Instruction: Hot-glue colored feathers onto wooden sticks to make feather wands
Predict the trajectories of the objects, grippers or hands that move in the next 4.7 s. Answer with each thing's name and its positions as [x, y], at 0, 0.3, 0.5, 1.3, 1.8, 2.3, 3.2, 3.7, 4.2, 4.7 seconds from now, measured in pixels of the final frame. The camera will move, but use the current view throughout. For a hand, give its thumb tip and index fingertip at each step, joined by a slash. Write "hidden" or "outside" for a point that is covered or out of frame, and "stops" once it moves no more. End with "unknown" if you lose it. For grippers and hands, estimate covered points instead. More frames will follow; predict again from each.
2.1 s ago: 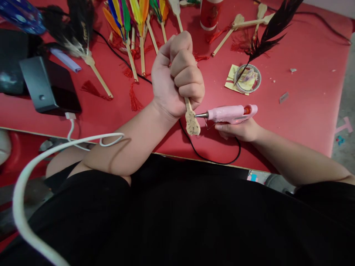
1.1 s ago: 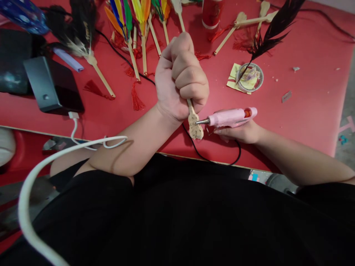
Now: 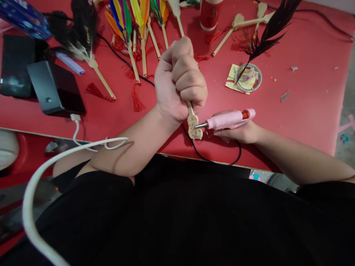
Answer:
pink hot glue gun: [229, 120] [229, 119] [229, 119] [232, 116] [234, 116] [232, 119] [231, 119] [235, 111] [232, 116] [231, 118]
left hand: [175, 36]/[173, 69] [174, 39]/[169, 69] [174, 37]/[169, 67] [179, 34]/[170, 67] [181, 28]/[169, 59] [179, 25]/[171, 61] [173, 19]/[174, 60] [195, 22]/[181, 61] [192, 18]/[192, 62] [206, 29]/[197, 68]
right hand: [211, 137]/[210, 129] [211, 136]/[208, 129] [210, 135]/[207, 130] [215, 132]/[211, 127] [214, 133]/[224, 129] [215, 132]/[217, 130] [214, 132]/[220, 130] [216, 128]/[220, 123] [214, 129]/[223, 126] [215, 131]/[228, 128]

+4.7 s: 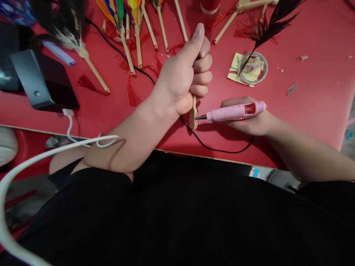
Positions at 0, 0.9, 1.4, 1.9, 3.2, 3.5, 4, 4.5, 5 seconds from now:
pink hot glue gun: [234, 112] [236, 112] [237, 112] [237, 113] [241, 100] [243, 88] [238, 82] [249, 79] [236, 78]
wooden paddle-headed stick: [195, 100] [194, 101] [196, 99] [190, 99] [180, 89] [184, 86] [181, 87] [195, 104] [179, 110]
left hand: [207, 7]/[196, 56] outside/[196, 55] [180, 32]/[166, 54] [176, 30]/[159, 55] [149, 4]/[145, 45] outside/[157, 47] [159, 14]/[157, 58] [197, 74]/[191, 78] [178, 112]/[181, 108]
right hand: [216, 126]/[230, 123] [219, 127]/[225, 124] [218, 126]/[224, 124] [219, 129]/[220, 126] [222, 115]/[217, 107] [225, 103]/[212, 92] [222, 100]/[208, 83] [229, 98]/[228, 95] [217, 92]/[209, 89]

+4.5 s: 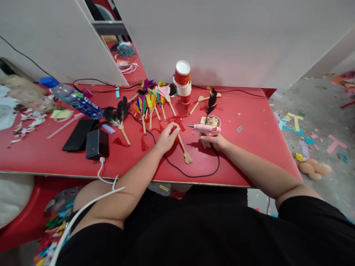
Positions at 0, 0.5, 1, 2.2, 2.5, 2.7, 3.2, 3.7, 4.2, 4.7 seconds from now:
pink hot glue gun: [207, 129] [201, 129] [204, 132] [197, 136] [199, 137] [201, 139] [201, 142] stops
wooden paddle-headed stick: [183, 146] [173, 151] [169, 145] [170, 143] [168, 145] [167, 147] [166, 150] stops
left hand: [181, 130]/[178, 132] [172, 152]/[174, 150] [174, 138]/[170, 142] [173, 140]/[171, 151] [170, 144]/[165, 153] [169, 146]/[163, 155] [170, 150]/[161, 157] stops
right hand: [198, 139]/[201, 138] [191, 137]/[189, 136] [195, 137]/[191, 135] [189, 144]/[193, 145] [191, 145]/[195, 145] [196, 145]/[197, 145] [194, 145]/[199, 145] [196, 148]/[199, 146] stops

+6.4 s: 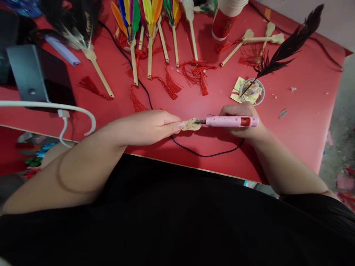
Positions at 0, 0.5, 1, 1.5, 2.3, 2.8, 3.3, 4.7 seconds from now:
pink hot glue gun: [230, 122] [239, 118] [230, 123] [231, 122] [239, 107] [245, 95] [286, 105] [277, 102]
wooden paddle-headed stick: [177, 127] [176, 124] [177, 125] [179, 125] [177, 120] [177, 116] [207, 123] [229, 120]
left hand: [186, 128]/[176, 138] [186, 125]/[175, 135] [186, 125]/[170, 136] [187, 126]/[172, 137] [185, 122]/[172, 131] [183, 119]/[172, 124] [210, 123]/[211, 120] [231, 123]/[239, 113]

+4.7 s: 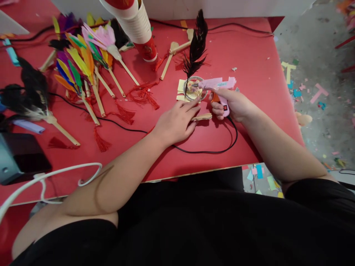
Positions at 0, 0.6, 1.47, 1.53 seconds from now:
pink hot glue gun: [219, 86] [235, 75] [234, 79] [235, 78]
wooden paddle-headed stick: [192, 119] [193, 118] [184, 116] [184, 116]
left hand: [194, 121]/[200, 109] [194, 120]/[200, 110] [189, 105]/[194, 119] [189, 107]/[194, 121]
right hand: [207, 88]/[210, 94] [224, 80]/[232, 88] [232, 81]/[226, 94] [232, 83]/[226, 95]

